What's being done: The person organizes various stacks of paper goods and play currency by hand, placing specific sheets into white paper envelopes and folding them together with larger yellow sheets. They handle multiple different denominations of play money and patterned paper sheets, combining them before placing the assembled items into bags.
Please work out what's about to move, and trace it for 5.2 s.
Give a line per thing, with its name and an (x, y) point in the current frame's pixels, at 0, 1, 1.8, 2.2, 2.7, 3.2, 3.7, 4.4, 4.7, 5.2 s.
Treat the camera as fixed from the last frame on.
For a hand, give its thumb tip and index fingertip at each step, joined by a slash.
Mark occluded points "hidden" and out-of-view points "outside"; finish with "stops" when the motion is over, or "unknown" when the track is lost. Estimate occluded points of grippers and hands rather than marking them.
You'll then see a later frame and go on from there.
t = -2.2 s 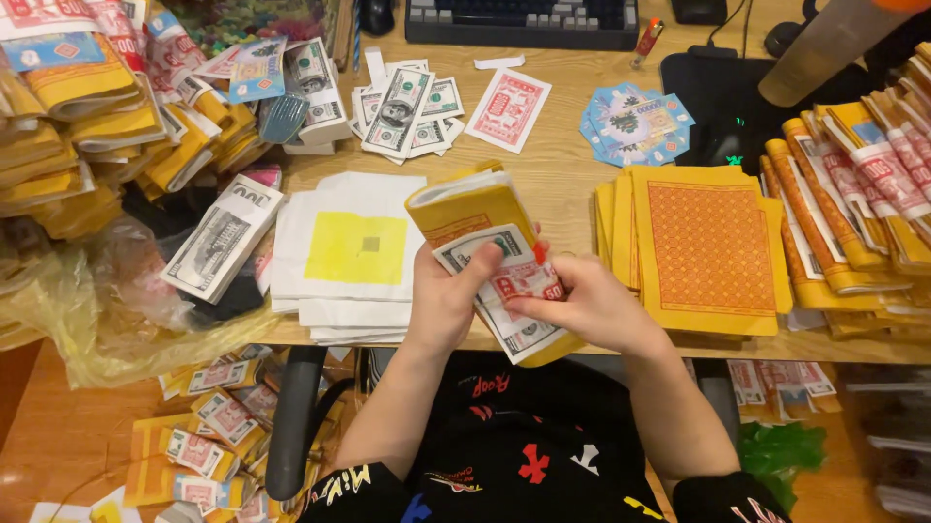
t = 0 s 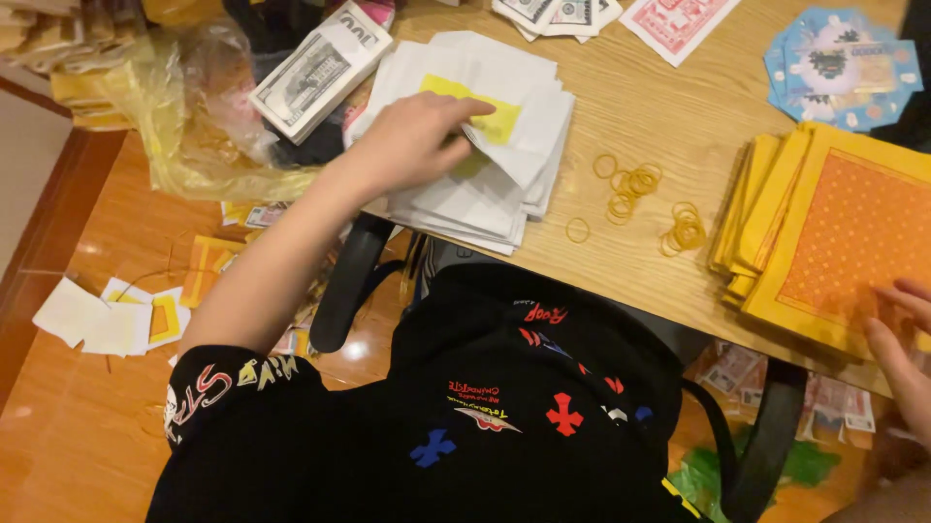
white paper sheets with yellow square: (473, 128) (662, 197) (807, 238) (800, 242) hidden hidden hidden hidden hidden hidden
yellow sheets with orange pattern: (858, 244) outside outside (882, 138) (767, 324) (820, 350) (731, 215) (910, 193) (881, 176) (842, 83)
play hundred-dollar bill: (570, 9) (570, 9) (570, 9) (570, 9) (570, 9) (570, 9) (570, 9) outside outside (849, 51)
left hand: (464, 142)/(490, 115) (606, 176)/(638, 166) (724, 291)/(805, 254) (688, 250)/(647, 152) (595, 251)/(670, 268) (624, 276)/(688, 266) (695, 210)/(696, 164) outside outside (747, 133)/(770, 81)

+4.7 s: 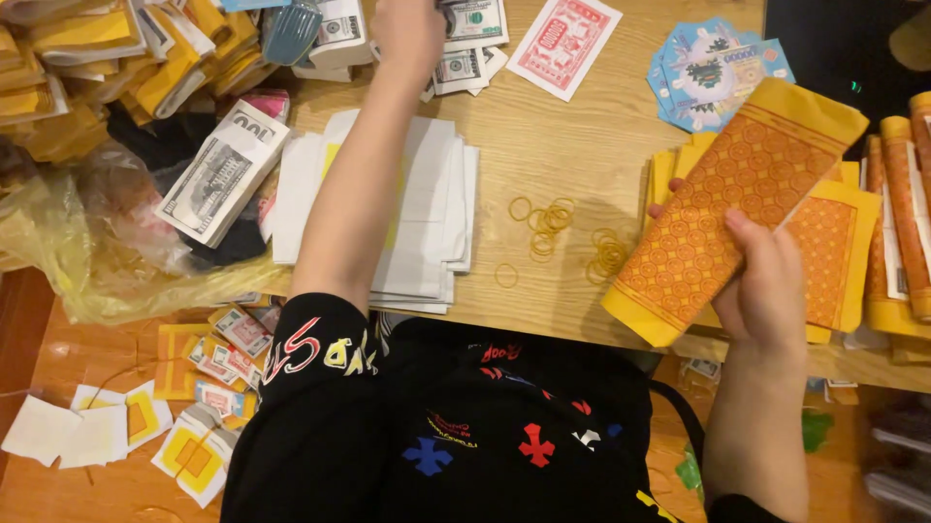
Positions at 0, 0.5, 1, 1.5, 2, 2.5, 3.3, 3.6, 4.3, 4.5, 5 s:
yellow sheets with orange pattern: (735, 211) (678, 131) (587, 185) (514, 212) (495, 189) (541, 199) (452, 188) (428, 188) (470, 191) (478, 194) (471, 177)
play hundred-dollar bill: (489, 44) (648, 127) (582, 198) (512, 208) (487, 190) (509, 181) (443, 199) (417, 199) (460, 195) (464, 194) (469, 195)
blue play banknote: (723, 70) (723, 70) (723, 70) (717, 72) (708, 60) (575, 193) hidden hidden hidden hidden hidden
red and white 500000 note: (563, 45) (563, 45) (563, 45) (563, 45) (563, 45) (563, 45) (563, 45) (554, 48) (546, 167) (554, 176) (540, 177)
left hand: (438, 29)/(439, 13) (613, 184)/(619, 137) (569, 201)/(563, 160) (508, 213)/(513, 177) (486, 205)/(492, 175) (537, 207)/(545, 176) (449, 211)/(444, 180) (425, 208)/(415, 180) (455, 200)/(461, 164) (455, 184)/(465, 160) (483, 204)/(465, 171)
right hand: (727, 215)/(706, 179) (633, 174)/(623, 142) (610, 165)/(595, 138) (727, 91)/(722, 40) (729, 67)/(742, 54) (562, 211)/(575, 157) (520, 86)/(530, 67) (559, 71)/(544, 59) (577, 146)/(570, 138) (582, 159)/(578, 150) (579, 178)/(580, 156)

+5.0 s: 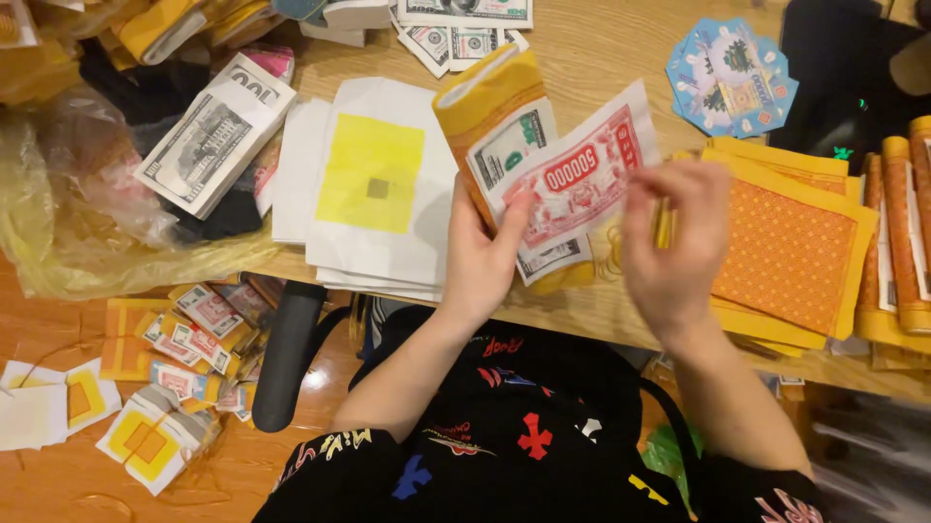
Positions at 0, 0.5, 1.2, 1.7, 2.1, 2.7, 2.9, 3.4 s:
yellow sheets with orange pattern: (516, 167) (558, 195) (526, 233) (572, 272) (582, 250) (643, 184) (623, 178) (752, 180)
play hundred-dollar bill: (529, 189) (556, 214) (525, 238) (570, 280) (584, 259) (638, 240) (657, 233) (709, 214)
red and white 500000 note: (579, 171) (577, 246) (532, 252) (570, 285) (580, 273) (616, 248) (628, 240) (661, 217)
yellow rubber band: hidden hidden (608, 212) (619, 271) (695, 262) (676, 250) (659, 261) (626, 246)
left hand: (529, 198)/(508, 159) (546, 233)/(536, 179) (510, 219)/(520, 180) (563, 247)/(575, 214) (579, 251)/(570, 198) (693, 262)/(666, 259) (666, 267)/(683, 272) (608, 227)/(616, 217)
right hand: (641, 179)/(647, 156) (566, 236)/(598, 218) (609, 215)/(611, 213) (621, 252)/(611, 259) (658, 279)/(668, 216) (669, 228)/(678, 236) (656, 212)/(669, 208) (732, 197)/(766, 183)

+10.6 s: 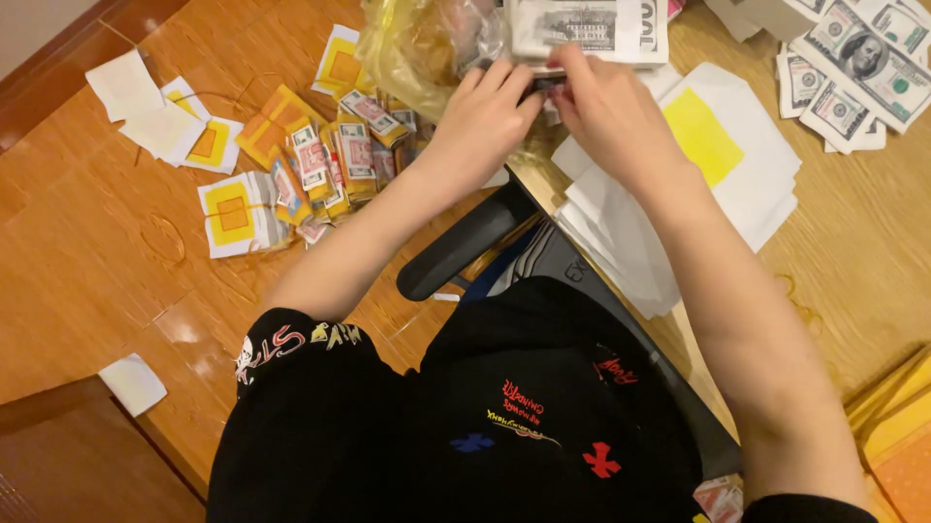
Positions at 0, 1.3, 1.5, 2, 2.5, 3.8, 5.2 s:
stack of red notes with red band: hidden (631, 37) (665, 70) outside outside outside (780, 290)
loose stack of red notes: hidden hidden hidden hidden hidden (900, 321) (626, 73)
left hand: (513, 110)/(531, 96) (522, 94)/(513, 53) (578, 106)/(605, 84) outside outside outside (804, 249)/(873, 267)
right hand: (571, 93)/(559, 65) (700, 24)/(688, 22) (675, 158)/(675, 146) (911, 393)/outside (882, 404)/outside outside outside

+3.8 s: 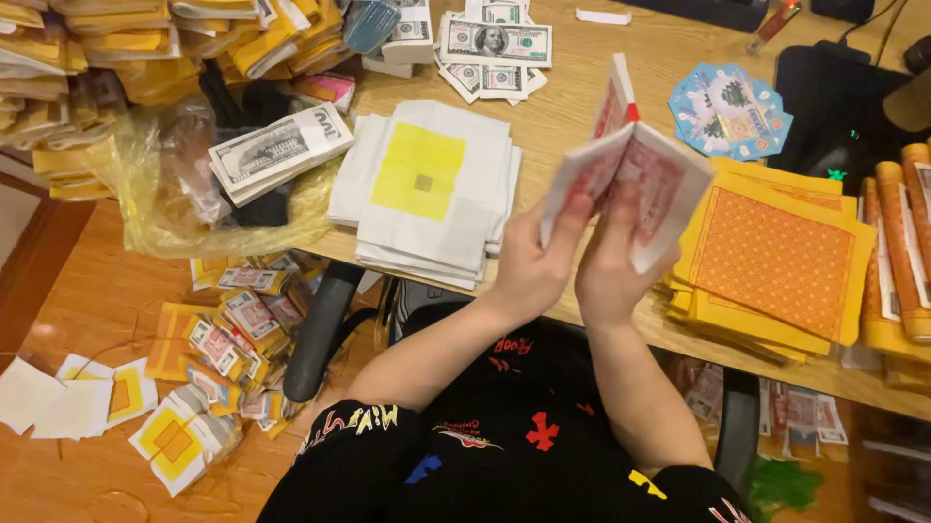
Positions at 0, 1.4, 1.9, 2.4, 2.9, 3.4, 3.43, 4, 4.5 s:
stack of red notes with red band: (655, 182) (508, 212) (572, 285) (564, 261) (574, 282) (576, 277) (574, 278) (567, 252) (569, 291)
loose stack of red notes: (582, 182) (324, 145) stops
small red-orange utility knife: (775, 23) hidden (783, 12) (688, 116) (599, 306) (595, 277) (593, 284) (571, 255) hidden
left hand: (584, 195)/(601, 188) (491, 178)/(554, 160) (589, 244)/(627, 249) (567, 224)/(619, 221) (582, 241)/(632, 246) (564, 228)/(614, 231) (564, 228)/(618, 228) (529, 209)/(594, 213) (588, 234)/(615, 214)
right hand: (617, 192)/(647, 169) (581, 215)/(576, 175) (781, 16)/outside (702, 135)/(701, 95) (623, 305)/(589, 287) (589, 281)/(596, 260) (590, 282)/(594, 259) (569, 270)/(576, 253) (577, 306)/(567, 292)

